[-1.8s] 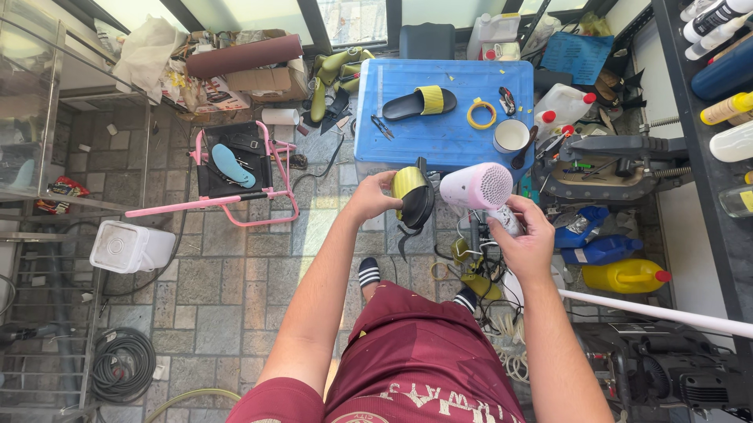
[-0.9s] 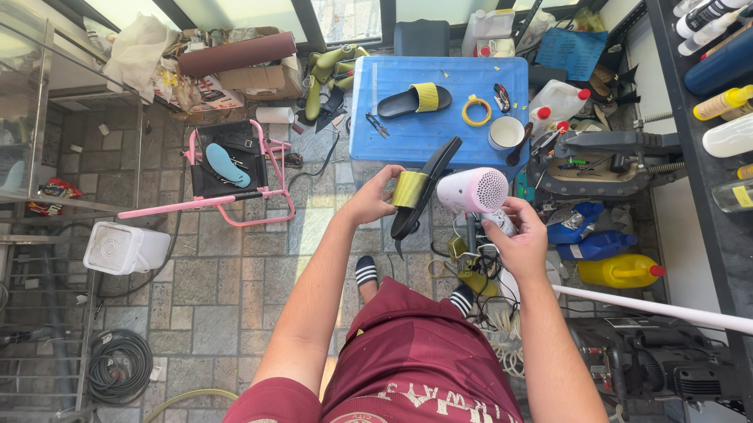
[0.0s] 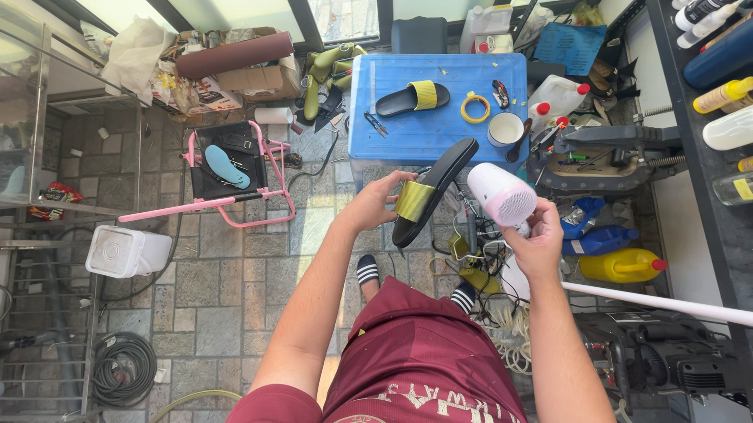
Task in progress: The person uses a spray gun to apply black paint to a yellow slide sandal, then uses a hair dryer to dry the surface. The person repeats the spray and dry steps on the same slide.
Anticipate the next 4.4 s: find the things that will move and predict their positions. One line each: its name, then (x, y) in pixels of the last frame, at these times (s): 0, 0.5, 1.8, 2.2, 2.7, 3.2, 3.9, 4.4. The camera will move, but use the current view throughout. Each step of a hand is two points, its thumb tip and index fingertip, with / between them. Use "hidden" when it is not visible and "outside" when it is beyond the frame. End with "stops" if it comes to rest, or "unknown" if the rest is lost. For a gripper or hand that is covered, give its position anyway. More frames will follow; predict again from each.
pink hair dryer: (501, 195) (483, 205) (475, 214) (471, 214) (478, 203) (466, 213) (508, 180) (506, 180)
right hand: (501, 223)/(522, 204) (488, 234)/(503, 212) (488, 238)/(499, 213) (486, 241)/(494, 214) (488, 233)/(502, 208) (481, 241)/(490, 214) (508, 210)/(529, 192) (505, 210)/(526, 193)

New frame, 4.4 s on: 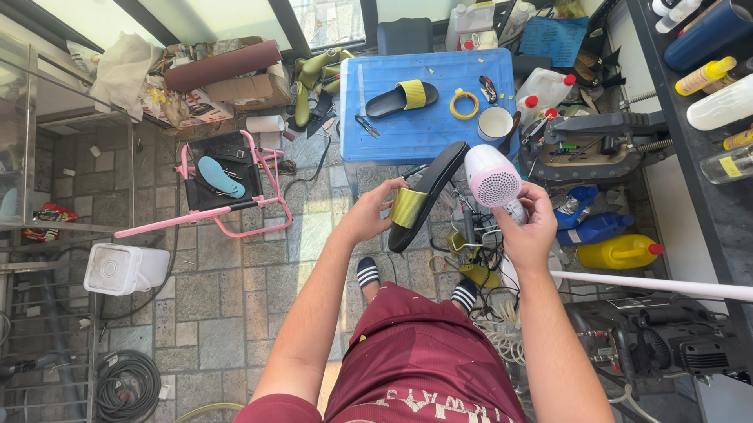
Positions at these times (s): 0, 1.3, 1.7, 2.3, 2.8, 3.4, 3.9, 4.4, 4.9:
black slide sandal with yellow strap: (426, 196) (432, 201) (429, 199) (421, 206) (426, 212) (421, 209) (418, 212) (412, 213) (401, 207)
pink hair dryer: (493, 176) (503, 178) (494, 185) (513, 178) (510, 162) (511, 156) (471, 191) (462, 197) (469, 189)
left hand: (395, 220)/(407, 184) (399, 224)/(412, 194) (392, 222)/(407, 199) (383, 229)/(392, 218) (387, 232)/(395, 224) (404, 239)/(406, 207) (400, 234)/(399, 198) (399, 224)/(393, 189) (393, 202)/(374, 190)
right hand: (493, 206)/(513, 188) (500, 208)/(525, 188) (498, 212)/(519, 192) (524, 204)/(539, 181) (523, 186)/(533, 166) (510, 182)/(534, 165) (487, 211)/(496, 187) (477, 221)/(487, 196) (476, 211)/(493, 191)

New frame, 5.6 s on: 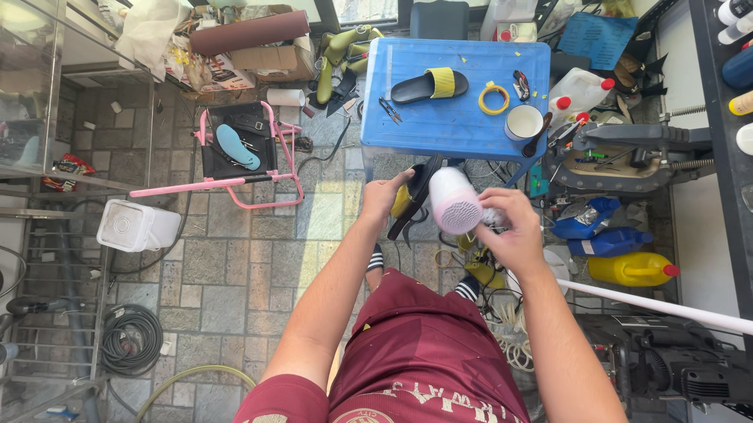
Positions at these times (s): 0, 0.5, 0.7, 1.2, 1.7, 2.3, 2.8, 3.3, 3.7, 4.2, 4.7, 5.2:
black slide sandal with yellow strap: (412, 196) (403, 181) (390, 187) (397, 185) (399, 187) (399, 173) (396, 168) (381, 166) (382, 165) (386, 171) (394, 179) (396, 183)
pink hair dryer: (455, 201) (482, 182) (505, 175) (491, 177) (433, 218) (454, 207) (513, 195) (464, 212) (435, 225) (439, 231) (452, 210) (479, 192)
left hand: (410, 173)/(406, 191) (405, 176)/(375, 161) (403, 188)/(400, 167) (401, 180)/(392, 154) (396, 170)/(387, 155) (397, 169)/(393, 155) (363, 135)/(382, 138) (347, 131)/(362, 132) (341, 133)/(355, 131) (342, 138)/(365, 141) (351, 145)/(383, 149) (356, 148)/(387, 154)
right hand: (474, 223)/(482, 204) (489, 212)/(498, 189) (500, 206)/(504, 189) (489, 206)/(498, 184) (451, 238)/(453, 216) (464, 230)/(470, 208) (488, 213)/(488, 205) (462, 238)/(462, 214) (442, 246)/(435, 230) (446, 253)/(439, 235) (453, 237)/(451, 224) (467, 219)/(470, 206)

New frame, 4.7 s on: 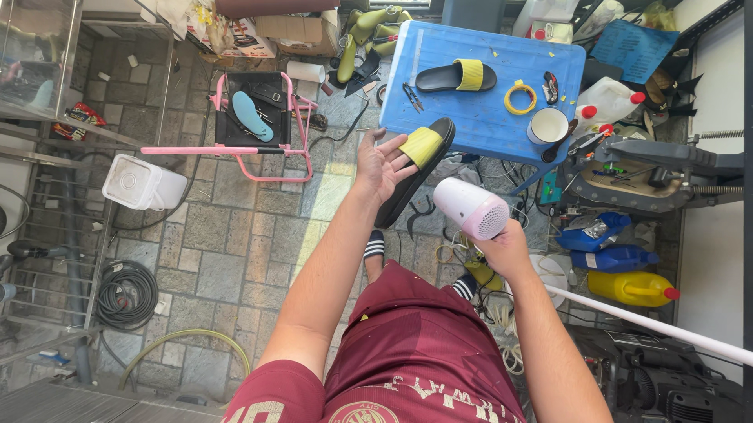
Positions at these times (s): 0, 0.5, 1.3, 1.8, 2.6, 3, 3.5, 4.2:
black slide sandal with yellow strap: (415, 169) (417, 174) (419, 172) (422, 174) (405, 187) (422, 189) (436, 192) (443, 214)
pink hair dryer: (471, 208) (502, 193) (491, 205) (497, 207) (500, 213) (480, 218) (497, 200) (557, 181)
left hand: (377, 129)/(408, 137) (382, 132)/(411, 142) (409, 153)/(409, 160) (415, 175)/(390, 157) (391, 193)/(399, 168) (396, 197)/(405, 169) (407, 200)/(417, 175) (403, 208)/(405, 206)
right hand: (468, 235)/(467, 222) (486, 218)/(490, 206) (482, 229)/(481, 221) (490, 232)/(486, 232) (497, 237)/(494, 236) (480, 244)/(476, 241) (491, 223)/(491, 222) (555, 206)/(546, 203)

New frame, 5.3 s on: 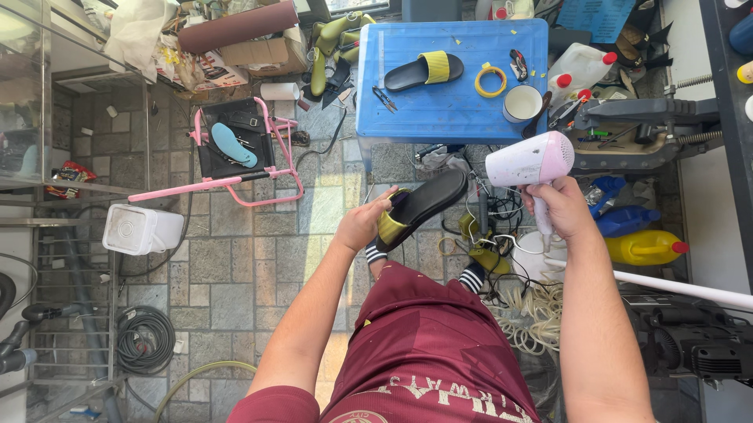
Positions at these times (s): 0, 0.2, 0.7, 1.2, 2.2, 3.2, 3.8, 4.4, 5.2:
black slide sandal with yellow strap: (421, 207) (406, 200) (389, 197) (391, 191) (345, 188) (375, 179) (410, 167) (418, 161) (465, 124)
pink hair dryer: (531, 162) (527, 159) (485, 188) (420, 222) (492, 144) (520, 100) (434, 134) stops
metal spray gun: hidden hidden hidden hidden hidden hidden hidden (749, 196) outside
left hand: (380, 213)/(384, 206) (389, 223)/(386, 194) (390, 188)/(360, 194) (380, 164)/(375, 193) (345, 184)/(339, 180) (364, 183)/(362, 172) (398, 174)/(394, 169) (411, 166)/(404, 158) (481, 134)/(444, 117)
right hand: (530, 189)/(521, 187) (526, 197)/(544, 172) (477, 213)/(503, 187) (446, 239)/(449, 214) (493, 178)/(504, 167) (485, 139)/(498, 119) (493, 215)/(497, 202) (659, 191)/(695, 205) outside

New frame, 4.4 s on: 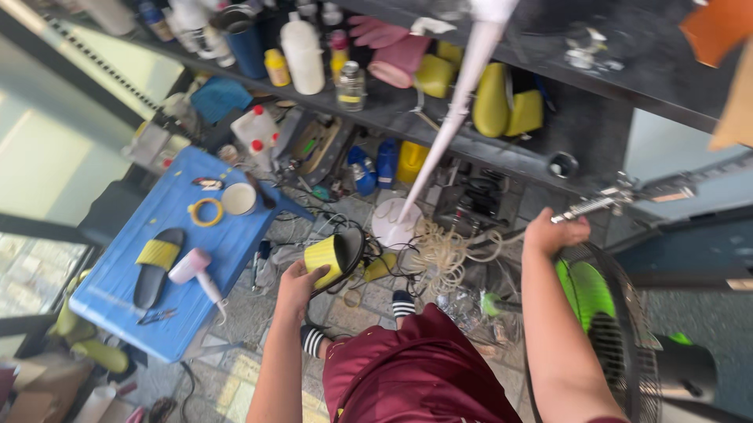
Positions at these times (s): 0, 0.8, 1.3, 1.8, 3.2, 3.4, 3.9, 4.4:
black slide sandal with yellow strap: (333, 258) (359, 217) (364, 224) (335, 290) (265, 331) (301, 319) (324, 309) (301, 320)
metal spray gun: (614, 196) (752, 309) outside (618, 278) (388, 318) (400, 313) (405, 304) (387, 308)
left hand: (327, 267)/(320, 259) (373, 224)/(341, 215) (366, 216)/(352, 210) (337, 287)/(326, 278) (288, 343)/(268, 327) (300, 324)/(288, 304) (322, 311)/(312, 291) (310, 319)/(297, 300)
right hand: (549, 210)/(581, 215) outside (750, 410)/outside (561, 312)/(566, 273) (377, 346)/(386, 353) (388, 341)/(399, 349) (392, 327)/(404, 324) (372, 329)/(384, 327)

